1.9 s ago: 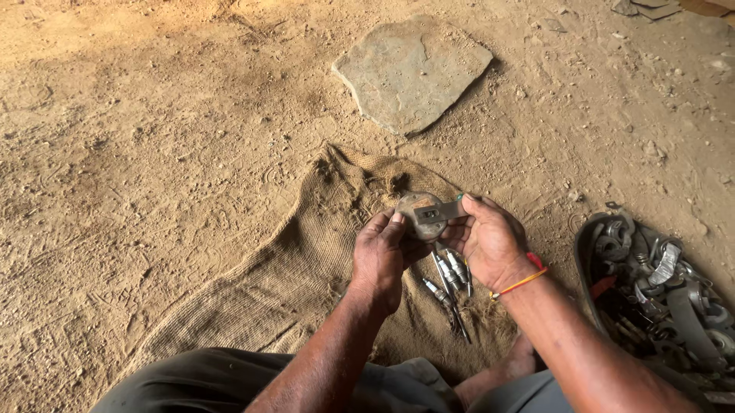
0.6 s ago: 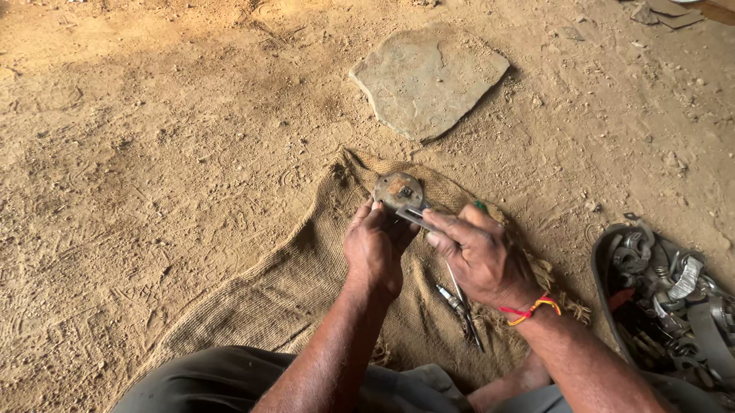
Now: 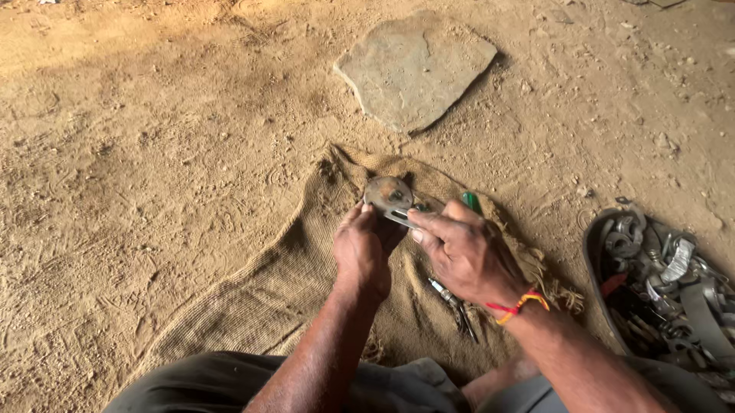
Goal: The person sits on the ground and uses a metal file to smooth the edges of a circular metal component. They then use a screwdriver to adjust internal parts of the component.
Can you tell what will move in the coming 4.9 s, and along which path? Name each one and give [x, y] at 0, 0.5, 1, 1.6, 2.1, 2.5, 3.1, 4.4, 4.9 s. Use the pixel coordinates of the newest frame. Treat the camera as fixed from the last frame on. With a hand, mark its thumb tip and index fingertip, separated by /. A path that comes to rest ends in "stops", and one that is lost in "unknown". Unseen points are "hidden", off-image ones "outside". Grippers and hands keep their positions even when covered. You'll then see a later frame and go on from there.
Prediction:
round metal fuel sender with float arm: [388, 196] [390, 198] [395, 199] [391, 198] [386, 195] [391, 199] [386, 195] [397, 209] [388, 199]
flat slotted metal file: [407, 220] [404, 216] [407, 216] [405, 215] [406, 222] [402, 216] [402, 219] [404, 220] [439, 226]
right hand: [413, 235]/[411, 214] [415, 231]/[414, 211] [416, 234]/[416, 215] [415, 235]/[414, 214] [412, 237]/[412, 216] [412, 230]/[410, 210] [409, 235]/[407, 217] [416, 235]/[416, 214] [443, 241]/[433, 221]

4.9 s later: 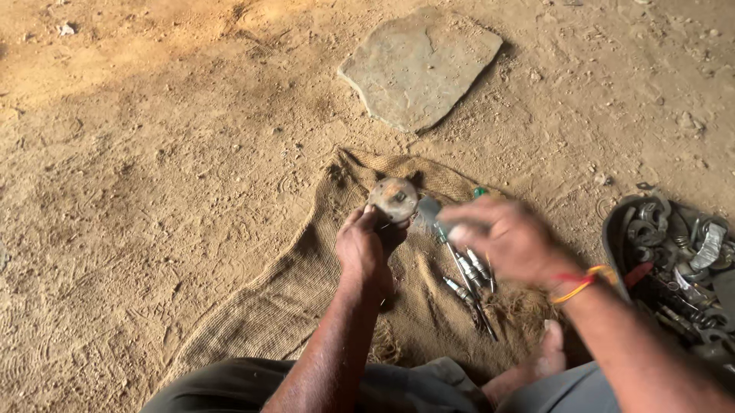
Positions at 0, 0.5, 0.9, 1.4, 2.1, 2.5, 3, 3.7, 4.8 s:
round metal fuel sender with float arm: [394, 200] [438, 216] [440, 207] [433, 206] [412, 202] [418, 207] [423, 213] [411, 200] [422, 203]
flat slotted metal file: [446, 225] hidden hidden hidden hidden [454, 185] [442, 203] [465, 180] [462, 214]
left hand: [373, 216]/[371, 205] [407, 206]/[421, 213] [419, 221]/[420, 198] [429, 227]/[416, 193] [401, 216]/[396, 192] [404, 214]/[403, 195] [403, 212]/[408, 193] [393, 218]/[390, 199] [402, 213]/[400, 197]
right hand: [450, 240]/[439, 220] [470, 200]/[465, 203] [468, 204]/[468, 200] [460, 207]/[458, 210] [458, 220]/[454, 211] [471, 198]/[468, 198] [458, 199]/[459, 198] [483, 188]/[480, 192] [460, 216]/[467, 209]

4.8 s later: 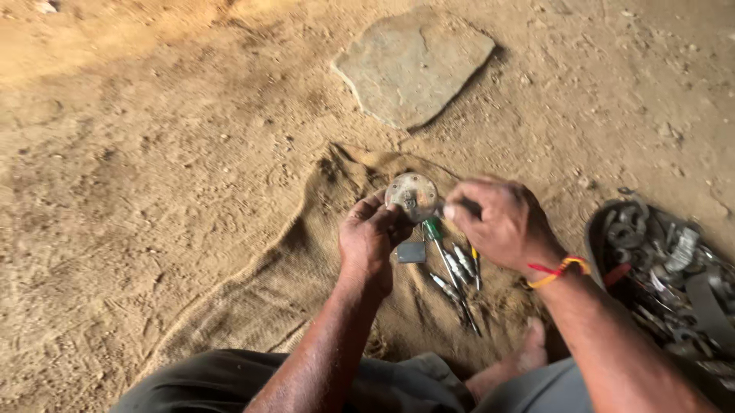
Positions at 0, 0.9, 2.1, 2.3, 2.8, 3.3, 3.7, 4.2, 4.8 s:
round metal fuel sender with float arm: [411, 197] [433, 204] [434, 203] [414, 197] [402, 186] [398, 199] [405, 200] [394, 198] [397, 194]
flat slotted metal file: [450, 209] [477, 198] [485, 200] [485, 204] [446, 250] [426, 263] [426, 263] [426, 263] hidden
green-handled screwdriver with yellow shaft: [474, 250] [474, 250] [474, 250] [474, 250] [474, 250] [474, 250] [451, 219] [506, 156] [425, 299]
left hand: [391, 207]/[390, 192] [406, 218]/[409, 188] [456, 232]/[421, 177] [441, 216]/[404, 177] [422, 204]/[387, 162] [359, 193]/[385, 172] [364, 188]/[390, 174] [356, 195]/[376, 170] [358, 193]/[390, 192]
right hand: [448, 211]/[455, 204] [458, 209]/[456, 197] [466, 198]/[457, 182] [474, 194]/[465, 179] [434, 230]/[429, 231] [470, 247]/[473, 256] [468, 249]/[475, 251] [500, 179]/[508, 172] [416, 251]/[418, 245]

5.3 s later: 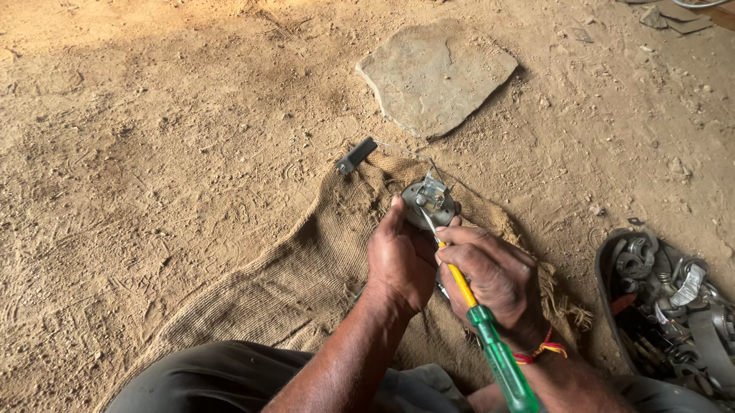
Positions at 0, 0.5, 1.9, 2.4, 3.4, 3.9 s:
round metal fuel sender with float arm: [428, 203] [426, 203] [427, 203] [434, 206] [464, 207] [448, 200]
green-handled screwdriver with yellow shaft: [477, 312] [467, 314] [488, 309] [510, 291] [615, 241] [655, 247]
left hand: [391, 202]/[430, 199] [388, 199]/[427, 194] [393, 202]/[426, 198] [399, 204]/[431, 202] [453, 230]/[467, 201] [454, 219]/[454, 199]
right hand: [447, 255]/[447, 254] [444, 257]/[445, 253] [446, 251]/[455, 244] [451, 240]/[467, 236] [509, 216]/[524, 214] [505, 224]/[519, 221]

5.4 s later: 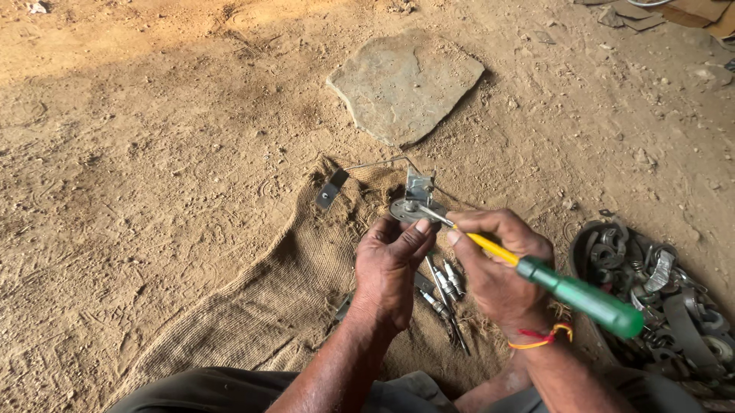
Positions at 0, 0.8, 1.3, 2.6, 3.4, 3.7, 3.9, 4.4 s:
round metal fuel sender with float arm: [417, 209] [422, 209] [422, 209] [422, 211] [424, 211] [424, 210] [418, 208] [399, 193]
green-handled screwdriver with yellow shaft: [524, 266] [527, 271] [527, 270] [533, 254] [537, 250] [548, 236] [546, 228] [529, 254]
left hand: [426, 223]/[417, 211] [430, 228]/[422, 215] [433, 231]/[424, 213] [433, 233]/[425, 214] [433, 237]/[426, 211] [434, 235]/[425, 213] [431, 232]/[422, 212] [413, 214]/[400, 194]
right hand: [455, 231]/[460, 226] [458, 234]/[463, 229] [457, 230]/[464, 226] [455, 227]/[463, 224] [457, 226]/[467, 224] [468, 219]/[476, 220] [481, 214]/[483, 215] [454, 251]/[458, 239]

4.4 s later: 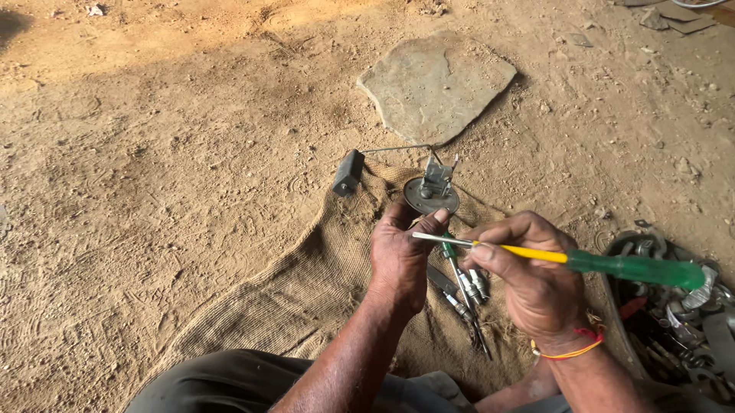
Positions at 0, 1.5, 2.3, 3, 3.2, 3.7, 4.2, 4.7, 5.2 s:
round metal fuel sender with float arm: [431, 193] [446, 203] [445, 204] [448, 205] [447, 204] [453, 207] [458, 211] [456, 210] [452, 211]
green-handled screwdriver with yellow shaft: [563, 258] [561, 266] [569, 259] [569, 262] [560, 271] [561, 276] [554, 277] [545, 275] [565, 278]
left hand: [444, 213]/[431, 193] [456, 225]/[447, 201] [455, 226]/[442, 200] [457, 226]/[449, 208] [456, 223]/[449, 211] [466, 228]/[455, 211] [468, 234]/[456, 218] [467, 231]/[457, 216] [464, 237]/[446, 212]
right hand: [484, 252]/[489, 240] [485, 230]/[493, 223] [491, 229]/[498, 222] [488, 231]/[495, 223] [488, 234]/[494, 227] [492, 232]/[500, 222] [488, 229]/[496, 224] [483, 232]/[492, 223] [495, 228]/[499, 225]

